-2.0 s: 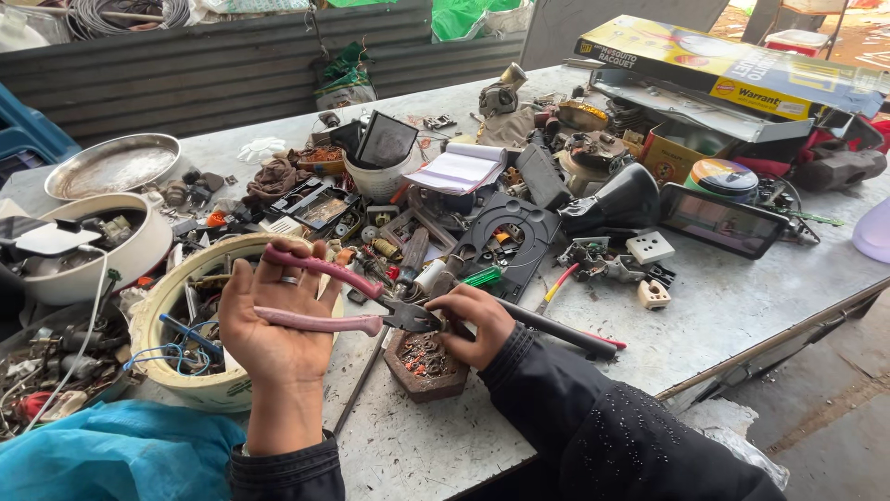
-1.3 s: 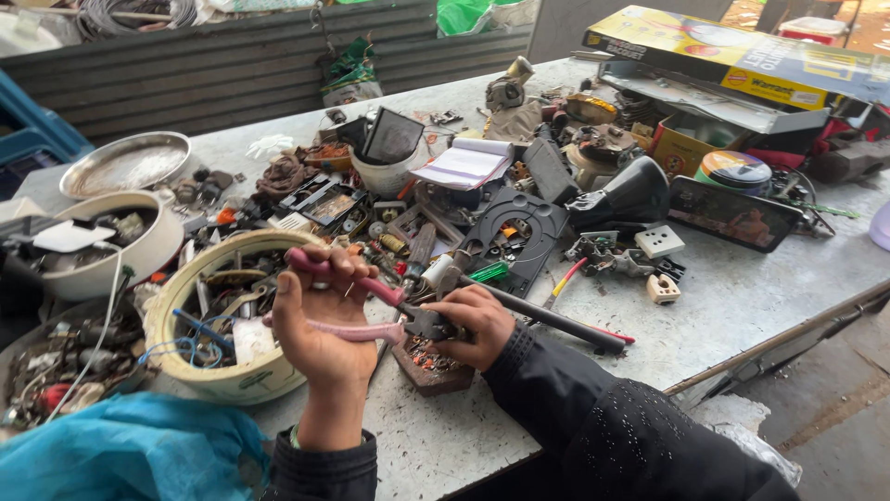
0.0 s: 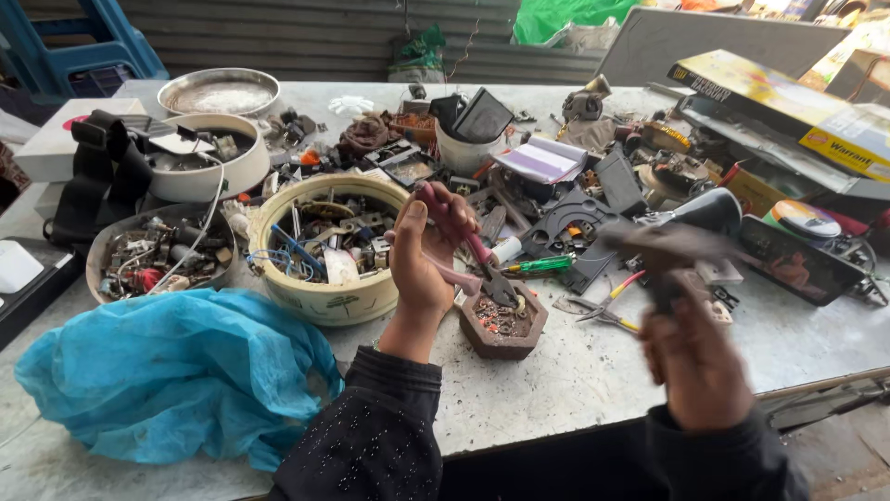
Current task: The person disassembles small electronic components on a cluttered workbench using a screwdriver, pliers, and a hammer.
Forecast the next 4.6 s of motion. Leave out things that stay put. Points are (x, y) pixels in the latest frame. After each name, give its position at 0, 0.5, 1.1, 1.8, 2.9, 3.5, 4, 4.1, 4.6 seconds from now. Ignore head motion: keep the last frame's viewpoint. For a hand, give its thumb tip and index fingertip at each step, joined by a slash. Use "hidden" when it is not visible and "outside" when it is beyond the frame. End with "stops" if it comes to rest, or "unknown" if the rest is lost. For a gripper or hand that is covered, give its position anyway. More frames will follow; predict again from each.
pink-handled pliers: (470, 262) (465, 260) (451, 263) (456, 263) (457, 256) (443, 257) (432, 254) (429, 255) (443, 253)
black-handled claw hammer: (670, 298) (665, 281) (585, 320) (632, 375) (625, 275) (562, 288) (599, 312) stops
small pale electronic component: (519, 301) (518, 299) (512, 299) (520, 297) (515, 290) (509, 292) (512, 284) (510, 286) (526, 283)
left hand: (416, 207)/(443, 201) (405, 208)/(428, 204) (392, 206)/(409, 202) (394, 210)/(415, 207) (401, 207)/(423, 200) (383, 206)/(403, 202) (349, 208)/(374, 208) (346, 208)/(371, 206) (354, 206)/(380, 184)
right hand: (659, 327)/(652, 286) (649, 316)/(645, 279) (590, 341)/(584, 294) (615, 396)/(631, 342) (640, 329)/(632, 325) (588, 319)/(572, 279) (506, 304)/(509, 276) (503, 301)/(507, 278) (521, 300)/(519, 273)

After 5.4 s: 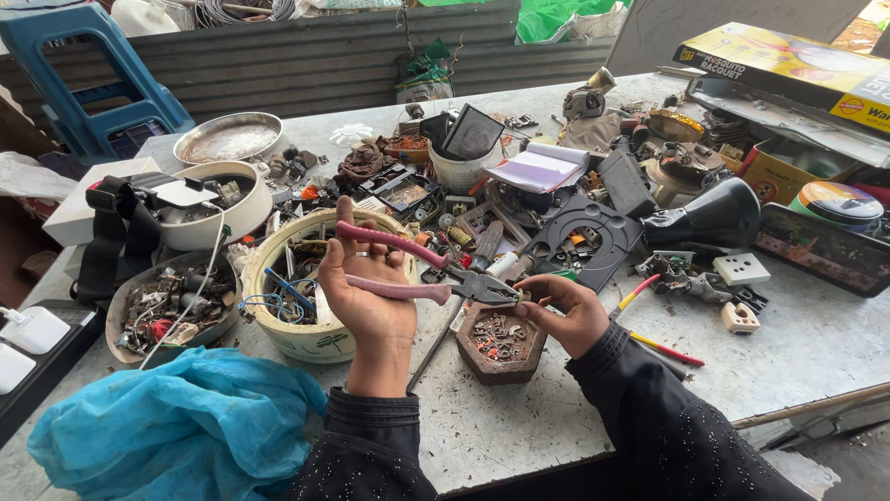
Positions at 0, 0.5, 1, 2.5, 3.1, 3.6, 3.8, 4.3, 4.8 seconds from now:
black-handled claw hammer: (606, 324) (606, 324) (606, 324) (606, 324) (606, 324) (570, 304) (571, 305) (579, 280) (567, 351)
small pale electronic component: (523, 296) (525, 293) (523, 294) (513, 313) (512, 313) (495, 313) stops
left hand: (322, 240)/(342, 195) (330, 243)/(354, 206) (328, 241)/(355, 216) (332, 239)/(374, 212) (328, 241)/(376, 230) (374, 240)/(397, 227) (373, 237)/(391, 197) (385, 239)/(402, 222) (385, 237)/(400, 226)
right hand: (520, 311)/(518, 288) (523, 308)/(520, 284) (521, 309)/(519, 285) (510, 328)/(504, 304) (512, 327)/(505, 302) (574, 318)/(579, 291) (579, 326)/(584, 297) (604, 318)/(608, 291) (596, 405)/(588, 350)

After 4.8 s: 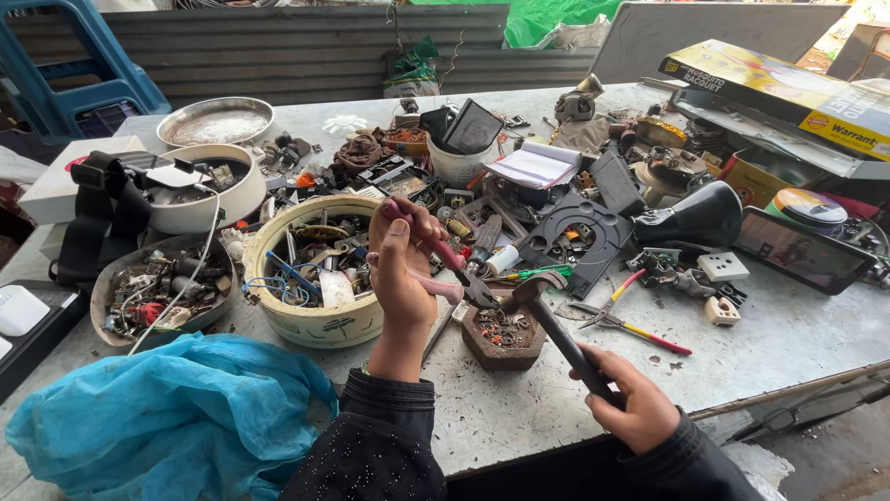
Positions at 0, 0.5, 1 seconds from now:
black-handled claw hammer: (563, 344) (579, 361) (625, 338)
right hand: (589, 396)/(581, 344) (599, 429)/(597, 362) (647, 419)/(656, 353)

